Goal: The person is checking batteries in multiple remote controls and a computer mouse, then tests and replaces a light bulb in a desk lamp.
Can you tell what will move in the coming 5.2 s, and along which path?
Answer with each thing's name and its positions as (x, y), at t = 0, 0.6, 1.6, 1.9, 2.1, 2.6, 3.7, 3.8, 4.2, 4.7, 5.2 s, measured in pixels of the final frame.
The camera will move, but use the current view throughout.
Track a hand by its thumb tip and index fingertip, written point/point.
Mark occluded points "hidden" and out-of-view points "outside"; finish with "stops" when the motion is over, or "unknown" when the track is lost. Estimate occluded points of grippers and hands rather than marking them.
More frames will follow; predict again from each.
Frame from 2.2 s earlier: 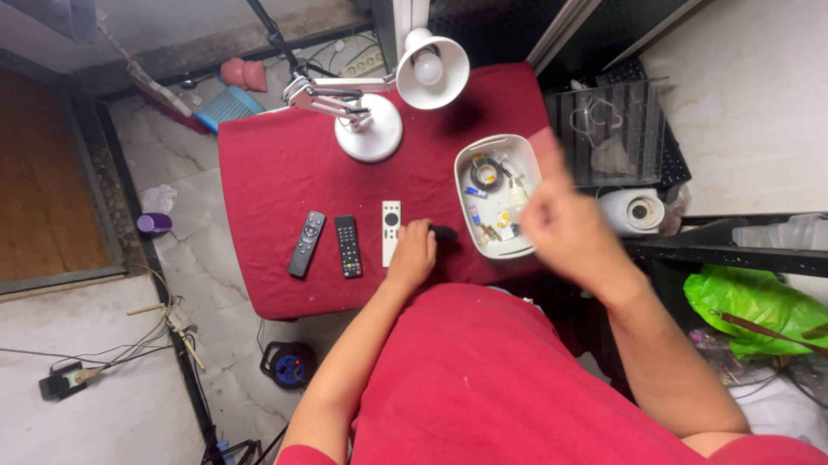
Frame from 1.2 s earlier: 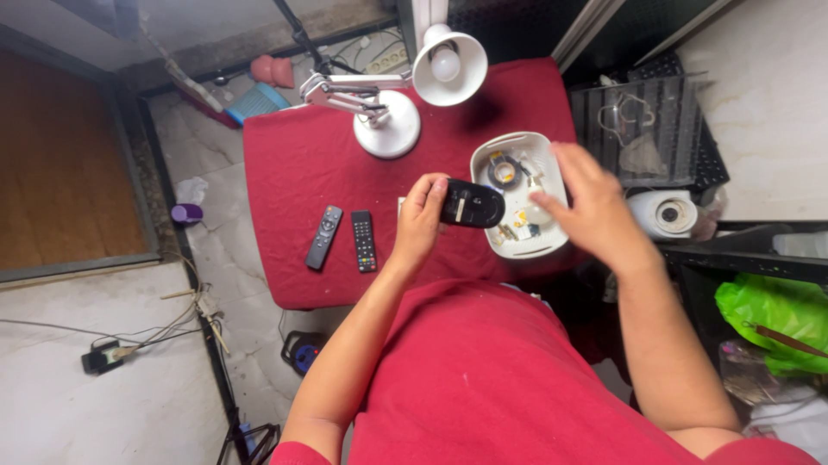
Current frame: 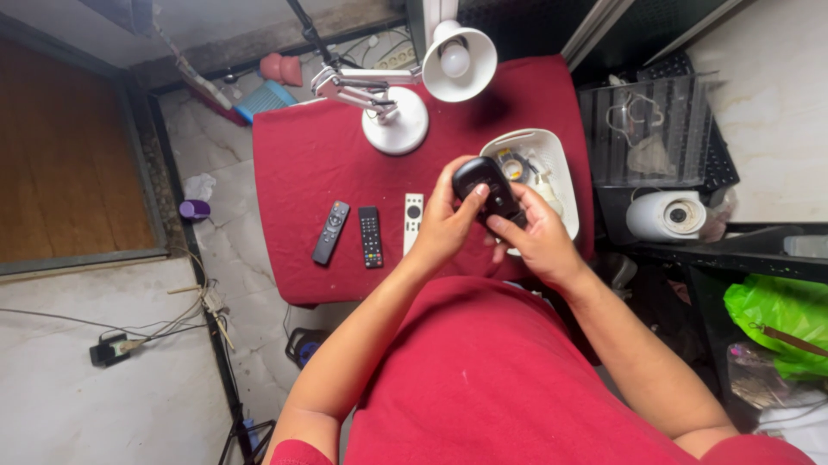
black computer mouse: (486, 190) (436, 189) (440, 192) (467, 194) (470, 194) (458, 196) (474, 215) (471, 219) (520, 225) (503, 241) (432, 225)
black mouse battery cover: hidden (480, 228) hidden hidden hidden hidden (453, 190) stops
blue and white battery: hidden hidden (452, 207) (471, 209) (474, 210) hidden (465, 214) (457, 209) (446, 206) (461, 203) (461, 203)
left hand: (484, 189)/(476, 161) (433, 175)/(432, 166) (444, 204)/(417, 176) (469, 210)/(443, 177) (482, 214)/(442, 159) (467, 219)/(439, 155) (465, 217)/(468, 204) (458, 214)/(459, 205) (451, 205)/(449, 203) (470, 212)/(472, 211) (425, 214)/(436, 204)
right hand: (491, 219)/(489, 189) (481, 227)/(475, 197) (457, 230)/(460, 181) (479, 227)/(495, 174) (487, 224)/(502, 171) (484, 222)/(473, 178) (474, 231)/(481, 194) (476, 237)/(482, 202) (528, 242)/(541, 211) (521, 253)/(521, 222) (511, 203)/(505, 176)

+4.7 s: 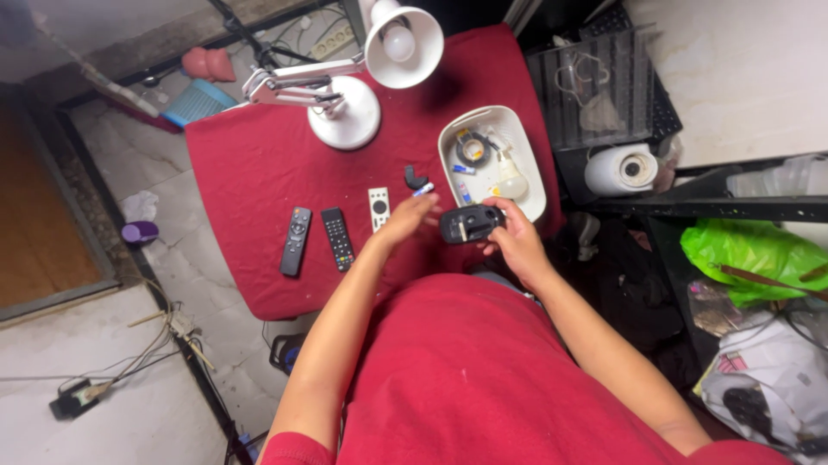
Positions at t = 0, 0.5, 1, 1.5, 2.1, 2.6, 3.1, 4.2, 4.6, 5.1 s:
black computer mouse: (471, 223) (396, 222) (375, 224) (405, 209) (387, 230) (347, 249) (361, 232) (362, 265) (385, 268) (420, 246)
black mouse battery cover: (414, 177) (414, 177) (414, 177) (414, 177) (414, 177) (414, 177) (414, 177) (407, 179) (404, 180) (427, 211)
blue and white battery: (464, 195) (464, 195) (464, 186) (462, 174) (399, 225) (357, 242) (373, 223) (376, 253) (398, 255) (432, 239)
left hand: (433, 197)/(434, 195) (386, 212)/(397, 199) (355, 226)/(364, 201) (386, 205)/(398, 181) (387, 233)/(385, 201) (367, 250)/(349, 221) (375, 230)/(359, 208) (353, 276)/(355, 240) (374, 268)/(373, 238) (408, 243)/(409, 217)
right hand: (491, 233)/(485, 202) (472, 184)/(462, 157) (463, 183)/(462, 175) (466, 180)/(475, 161) (412, 228)/(417, 214) (371, 257)/(359, 232) (396, 251)/(384, 224) (403, 189)/(395, 163) (400, 183)/(401, 172) (448, 211)/(439, 194)

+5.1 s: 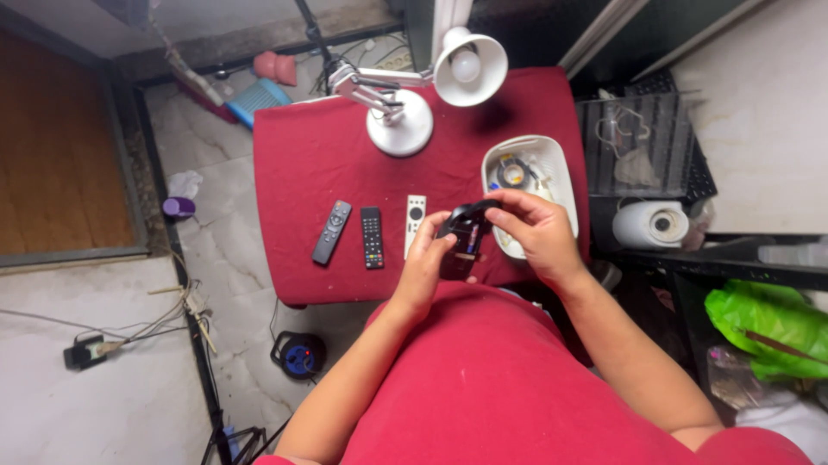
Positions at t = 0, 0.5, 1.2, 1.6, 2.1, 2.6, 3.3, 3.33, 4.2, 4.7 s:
black computer mouse: (463, 239) (462, 242) (452, 236) (443, 228) (448, 229) (452, 231) (443, 238) stops
left hand: (449, 237)/(453, 215) (470, 260)/(457, 223) (466, 256)/(448, 222) (446, 252)/(439, 208) (452, 259)/(458, 220) (449, 237)/(446, 200) (462, 113)/(452, 68) (461, 111)/(452, 67) (475, 87)/(451, 64) (474, 79)/(453, 44)
right hand: (494, 213)/(488, 197) (477, 224)/(474, 207) (464, 238)/(462, 222) (488, 250)/(493, 223) (489, 268)/(492, 243) (497, 229)/(499, 207) (465, 53)/(460, 50) (463, 54)/(460, 49) (467, 80)/(475, 47) (470, 81)/(472, 57)

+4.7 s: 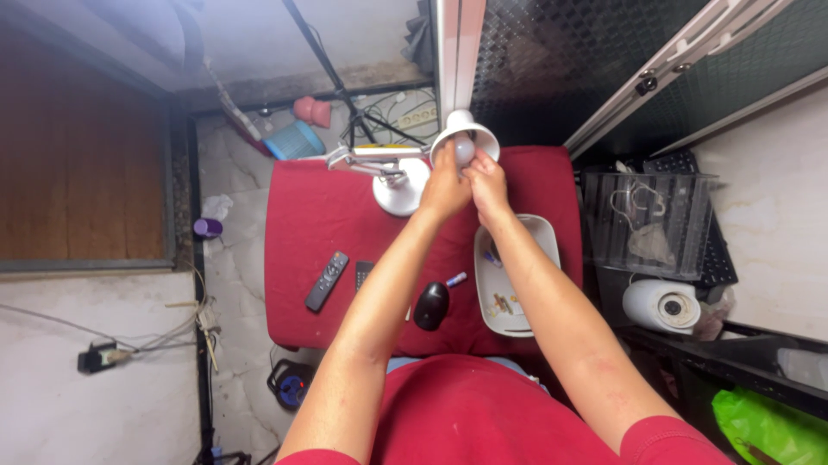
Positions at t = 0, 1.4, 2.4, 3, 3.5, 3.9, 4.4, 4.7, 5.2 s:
small white light bulb: (463, 150) (458, 155) (490, 304) stops
large white light bulb: hidden hidden (526, 286) (494, 251) (458, 166) (461, 155) stops
left hand: (466, 171)/(447, 138) (466, 173)/(454, 160) (409, 297)/(416, 288) (400, 277)/(405, 266) (458, 200)/(443, 173) (460, 183)/(445, 171) (465, 166)/(462, 158) (478, 168)/(456, 152) (469, 167)/(447, 147)
right hand: (465, 169)/(471, 146) (461, 168)/(464, 141) (515, 305)/(521, 284) (485, 259)/(509, 239) (454, 173)/(473, 154) (470, 156)/(478, 150) (466, 170)/(479, 145) (492, 160)/(472, 156) (459, 168)/(481, 149)

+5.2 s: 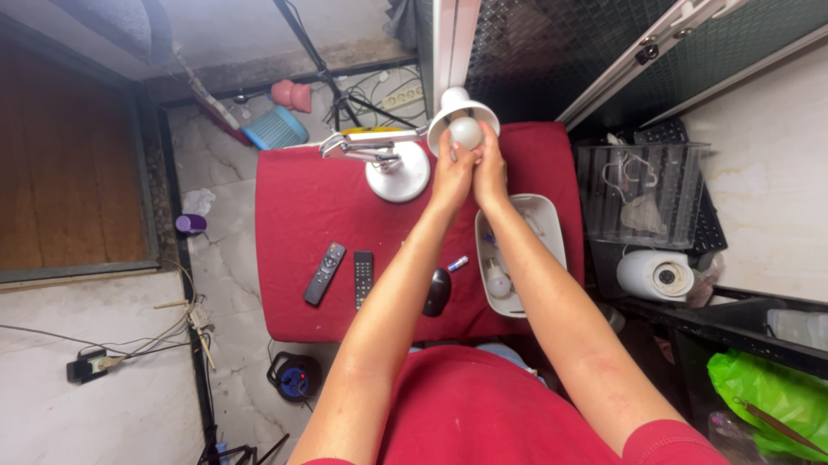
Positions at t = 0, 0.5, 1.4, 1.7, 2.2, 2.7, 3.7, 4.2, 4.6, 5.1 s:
left hand: (474, 146)/(450, 126) (485, 147)/(469, 124) (484, 155)/(485, 133) (440, 173)/(445, 164) (452, 141)/(449, 131) (513, 142)/(486, 135) (462, 148)/(457, 134) (473, 141)/(469, 122) (454, 151)/(447, 139) (454, 143)/(452, 133)
right hand: (463, 147)/(484, 126) (488, 144)/(466, 141) (456, 150)/(439, 149) (446, 157)/(437, 132) (469, 160)/(473, 130) (463, 155)/(450, 161) (470, 159)/(486, 138) (479, 147)/(482, 136) (465, 152)/(470, 151) (466, 146)/(468, 141)

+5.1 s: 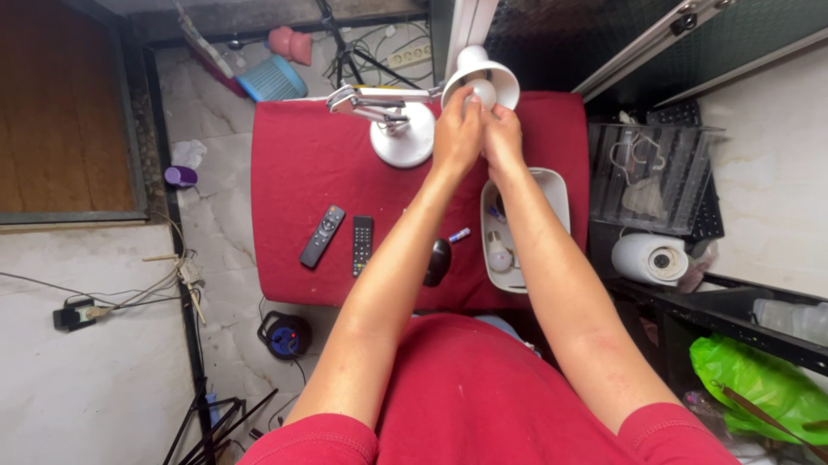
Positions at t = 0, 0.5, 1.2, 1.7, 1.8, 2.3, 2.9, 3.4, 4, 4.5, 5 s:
blue and white battery: (459, 235) (459, 235) (459, 235) (459, 235) (459, 235) (460, 251) (495, 265) (525, 263) stops
left hand: (470, 98)/(468, 87) (481, 113)/(480, 96) (337, 287)/(342, 277) (361, 289)/(364, 260) (357, 296)/(364, 262) (351, 300)/(361, 269) (357, 296)/(361, 267) (372, 290)/(359, 260) (385, 287)/(363, 262) (378, 263)/(356, 254) (384, 260)/(357, 247)
right hand: (481, 104)/(483, 100) (482, 115)/(481, 104) (474, 301)/(471, 291) (439, 285)/(430, 249) (436, 290)/(431, 253) (453, 272)/(447, 248) (499, 269)/(509, 251) (529, 272)/(538, 251) (547, 278)/(552, 257) (520, 291)/(514, 276) (479, 309)/(471, 295)

